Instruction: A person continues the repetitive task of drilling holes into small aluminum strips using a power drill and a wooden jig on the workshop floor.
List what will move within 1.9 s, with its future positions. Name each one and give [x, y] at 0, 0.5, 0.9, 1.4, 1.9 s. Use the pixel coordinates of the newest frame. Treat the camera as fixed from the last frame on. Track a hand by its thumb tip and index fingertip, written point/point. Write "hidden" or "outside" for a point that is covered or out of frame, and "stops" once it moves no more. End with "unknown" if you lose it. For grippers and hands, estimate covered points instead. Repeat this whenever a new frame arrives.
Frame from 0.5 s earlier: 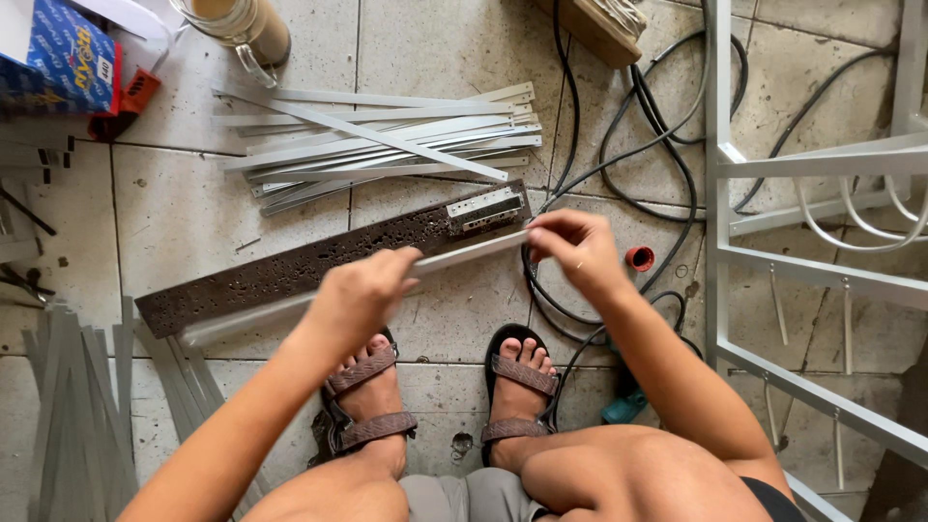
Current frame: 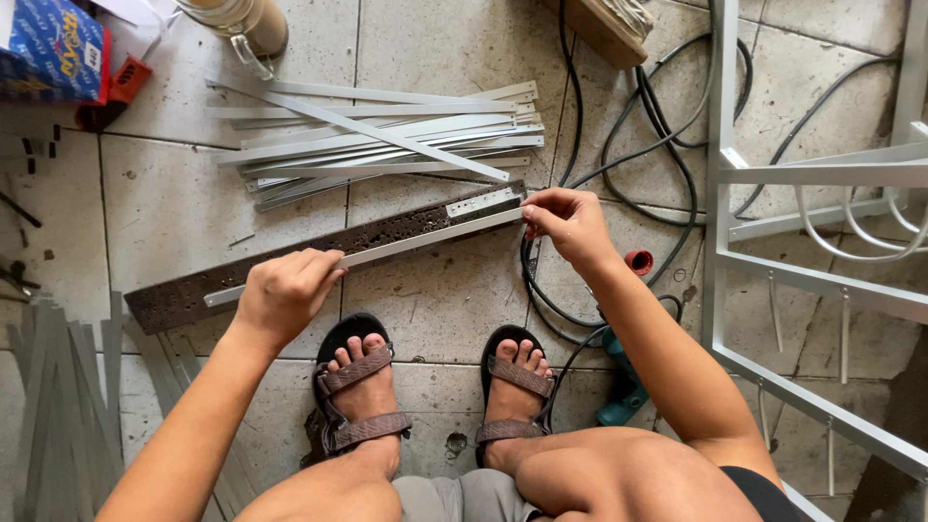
left hand: [341, 268]/[339, 257] [415, 247]/[416, 241] [407, 237]/[407, 235] [411, 234]/[410, 235] [413, 234]/[415, 227]
right hand: [526, 209]/[523, 204] [518, 210]/[517, 202] [523, 210]/[524, 200] [540, 195]/[537, 186] [509, 202]/[506, 203]

